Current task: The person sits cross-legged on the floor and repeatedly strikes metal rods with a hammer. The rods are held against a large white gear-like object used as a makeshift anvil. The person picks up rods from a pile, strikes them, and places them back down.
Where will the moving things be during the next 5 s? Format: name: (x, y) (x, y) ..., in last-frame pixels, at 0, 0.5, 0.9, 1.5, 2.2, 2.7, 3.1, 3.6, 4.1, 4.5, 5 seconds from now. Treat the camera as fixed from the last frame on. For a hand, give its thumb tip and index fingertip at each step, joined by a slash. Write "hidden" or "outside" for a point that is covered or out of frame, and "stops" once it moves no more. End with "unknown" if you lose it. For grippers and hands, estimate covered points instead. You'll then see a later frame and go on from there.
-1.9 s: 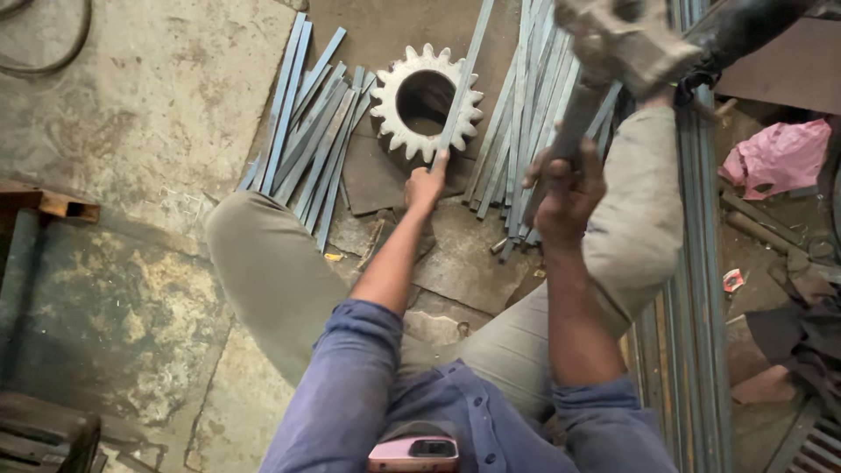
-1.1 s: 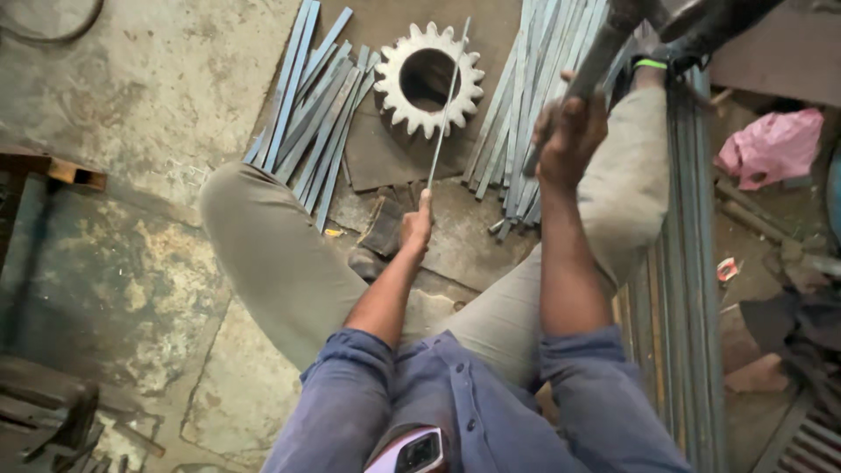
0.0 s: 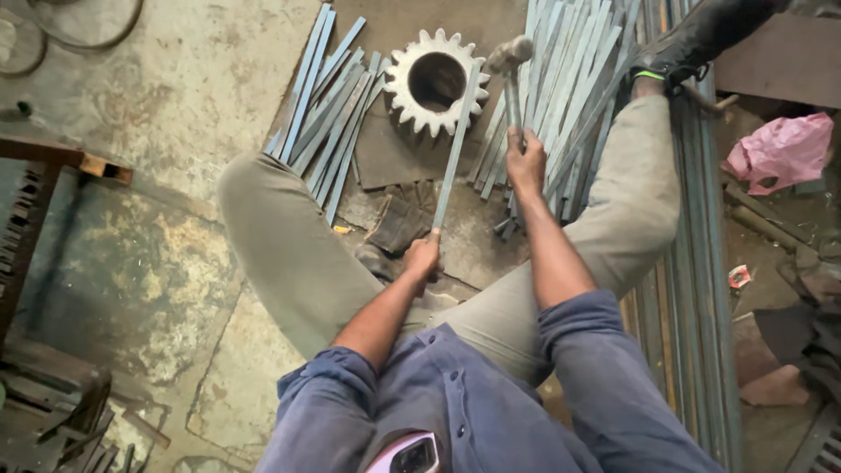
metal hammer: (513, 95) (518, 125) (618, 44) (487, 89) (504, 141) (508, 128) (563, 78) (481, 58) (485, 88) (499, 135) (500, 158)
flat metal strip: (456, 147) (487, 14) (429, 112) (429, 123) (465, 22) (459, 76) (453, 72) (440, 102) (436, 114) (457, 86) (491, 34)
left hand: (435, 227)/(436, 251) (469, 89)/(460, 79) (422, 187)/(426, 215) (418, 199)/(419, 226) (457, 41)/(488, 45) (451, 77)/(473, 90) (439, 145)/(443, 166) (428, 173)/(425, 191) (424, 204)/(423, 220) (451, 142)/(460, 143) (486, 49)/(513, 69)
right hand: (510, 132)/(513, 141) (525, 146)/(514, 160) (596, 94)/(579, 80) (486, 125)/(500, 118) (501, 163)/(515, 156) (509, 151)/(509, 174) (543, 126)/(527, 113) (482, 97)/(484, 109) (485, 122)/(500, 117) (504, 175)/(514, 165) (488, 177)/(504, 179)

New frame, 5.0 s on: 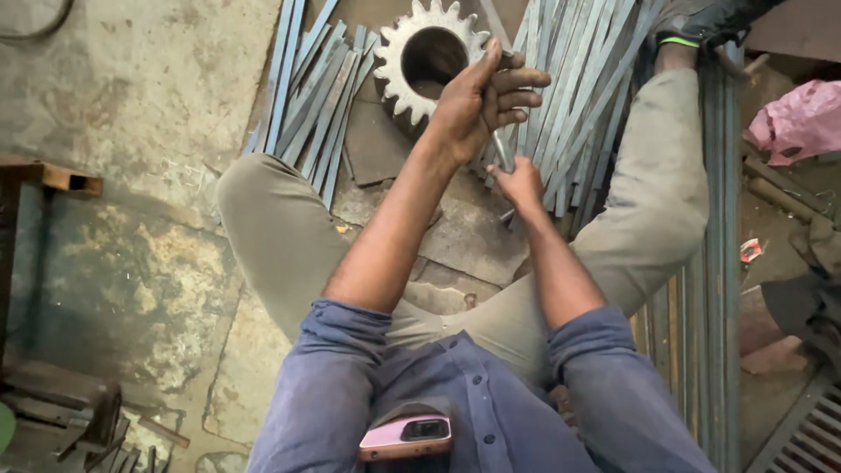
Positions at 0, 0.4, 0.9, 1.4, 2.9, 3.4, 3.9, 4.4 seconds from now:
metal hammer: (502, 147) (507, 150) (538, 77) (574, 2) (467, 211) (470, 210) (469, 210) (465, 214)
flat metal strip: (494, 24) (490, 44) (456, 74) (442, 111) hidden hidden hidden hidden
flat metal strip: hidden hidden hidden hidden hidden hidden (345, 99) (463, 74)
left hand: (489, 42)/(518, 61) (476, 51)/(512, 67) (435, 161)/(429, 166) (431, 221)/(423, 221) (394, 101)/(382, 108) (337, 161)/(311, 147) (327, 141)/(316, 132) (428, 136)/(421, 155)
right hand: (490, 168)/(506, 169) (489, 166)/(498, 175) (513, 106)/(524, 126) (532, 14)/(540, 42) (449, 211)/(456, 215) (455, 209)/(456, 211) (455, 212)/(456, 214) (447, 212)/(452, 216)

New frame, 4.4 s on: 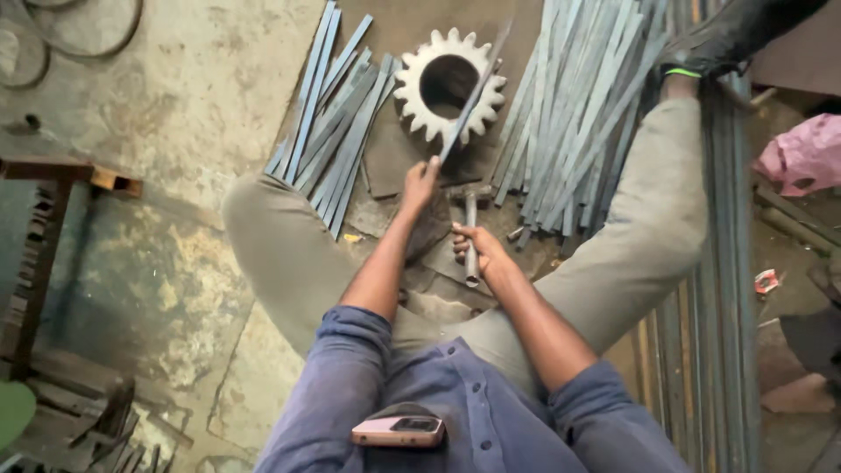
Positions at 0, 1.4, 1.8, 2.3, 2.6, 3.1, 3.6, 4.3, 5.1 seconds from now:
metal hammer: (470, 230) (557, 72) (517, 86) (506, 98) (552, 52) (518, 99) (522, 129) (522, 154) (530, 108)
flat metal strip: (473, 99) (461, 114) (460, 127) (458, 133) (457, 139) (459, 134) (493, 71) (506, 53) (468, 81)
left hand: (438, 155)/(431, 172) (437, 183)/(441, 208) (437, 195)/(442, 222) (433, 199)/(440, 228) (432, 203)/(442, 226) (435, 203)/(441, 227) (487, 105)/(503, 109) (494, 52)/(549, 47) (451, 144)/(454, 169)
right hand: (453, 227)/(458, 231) (546, 128)/(533, 135) (513, 119)/(512, 142) (507, 121)/(512, 134) (548, 74)/(533, 94) (513, 134)/(520, 147) (516, 150)/(521, 158) (512, 153)/(524, 165) (521, 145)/(514, 146)

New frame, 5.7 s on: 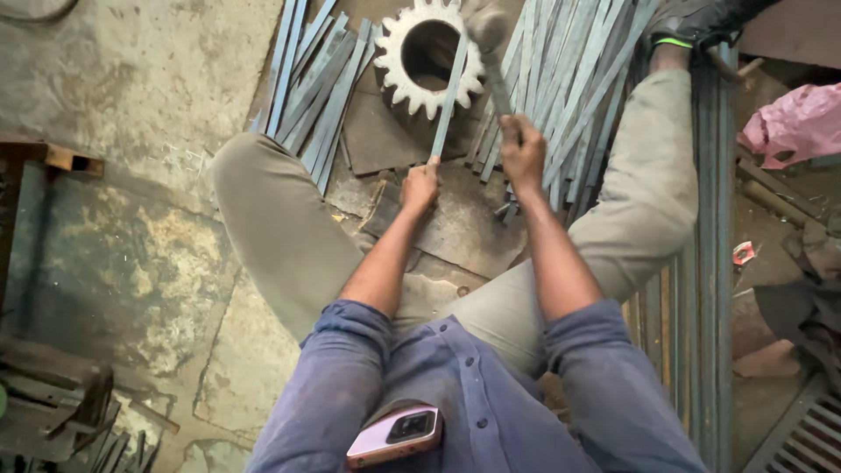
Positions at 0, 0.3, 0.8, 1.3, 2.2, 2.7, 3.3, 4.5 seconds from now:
metal hammer: (497, 84) (511, 97) (510, 121) (509, 127) (519, 72) (495, 100) (500, 118) (499, 123)
flat metal strip: (452, 89) (456, 75) (487, 14) (491, 7) (453, 83) (452, 66) (497, 7) (491, 5)
left hand: (435, 158)/(435, 180) (440, 162)/(444, 186) (482, 38)/(506, 44) (478, 8)/(526, 5) (442, 165)/(428, 170) (448, 136)/(448, 146) (491, 17)/(513, 21) (485, 24)/(503, 38)
right hand: (507, 118)/(509, 129) (510, 131)/(515, 150) (506, 133)/(515, 151) (505, 133)/(515, 152) (517, 116)/(509, 126) (502, 127)/(508, 145) (504, 127)/(500, 152) (505, 130)/(499, 154)

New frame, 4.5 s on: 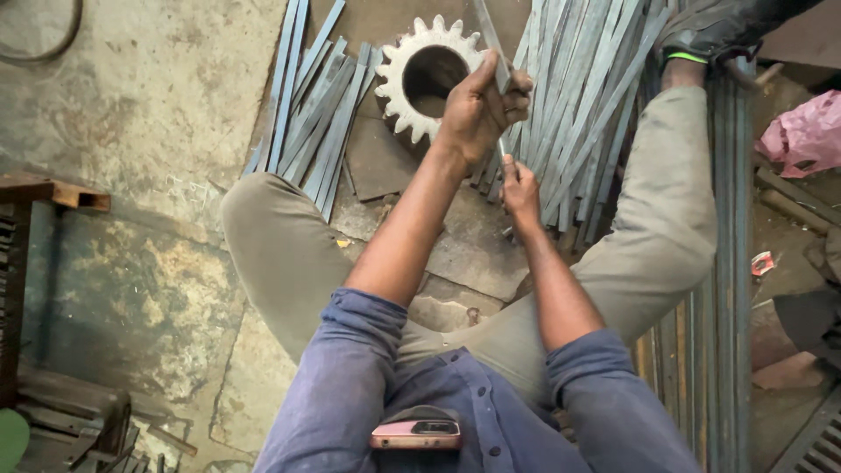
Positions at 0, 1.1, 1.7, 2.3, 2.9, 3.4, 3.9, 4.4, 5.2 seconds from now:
metal hammer: (502, 147) (532, 87) (499, 102) (622, 97) (554, 88) (517, 101) (518, 94) (502, 135) (511, 156)
flat metal strip: (490, 37) (452, 104) (451, 132) (449, 129) (463, 148) (461, 147) (457, 149) (468, 92) (508, 74)
left hand: (484, 57)/(504, 72) (433, 179)/(435, 200) (435, 208)/(440, 228) (438, 205)/(439, 237) (446, 223)/(445, 241) (443, 224)/(442, 246) (437, 226)/(438, 247) (468, 125)/(483, 114) (492, 73)/(524, 82)
right hand: (508, 156)/(503, 179) (531, 137)/(518, 147) (506, 133)/(508, 142) (600, 159)/(572, 123) (555, 136)/(536, 149) (525, 138)/(523, 164) (523, 125)/(517, 153) (510, 155)/(508, 181) (512, 152)/(505, 176)

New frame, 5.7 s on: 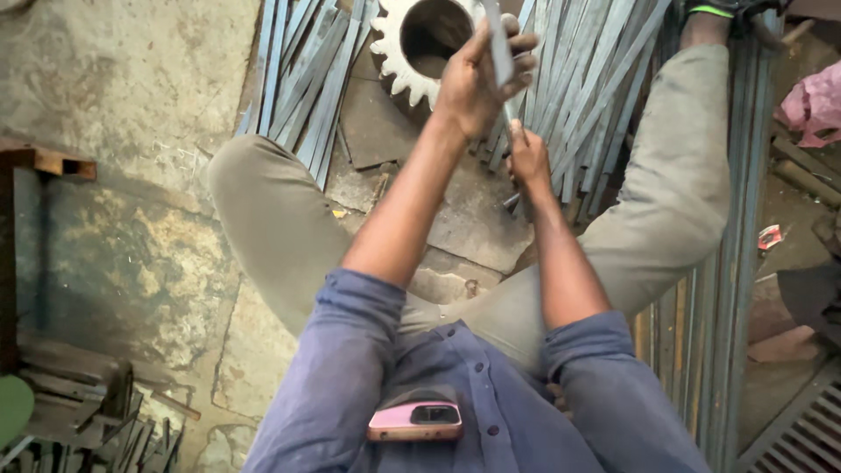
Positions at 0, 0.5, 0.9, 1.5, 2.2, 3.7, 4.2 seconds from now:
metal hammer: (511, 116) (512, 89) (512, 71) (501, 76) (508, 83) (513, 123) (511, 124)
flat metal strip: (498, 39) (454, 90) (453, 104) (443, 128) outside (505, 0) (503, 2)
left hand: (479, 30)/(507, 36) (448, 120)/(448, 139) (447, 137)/(448, 148) (436, 170)/(430, 176) (478, 51)/(460, 3) (496, 18)/(519, 29) (498, 19)/(521, 31)
right hand: (516, 121)/(511, 149) (526, 118)/(508, 148) (520, 108)/(519, 122) (512, 105)/(515, 121) (518, 107)/(510, 139) (519, 124)/(508, 148) (517, 125)/(505, 149)

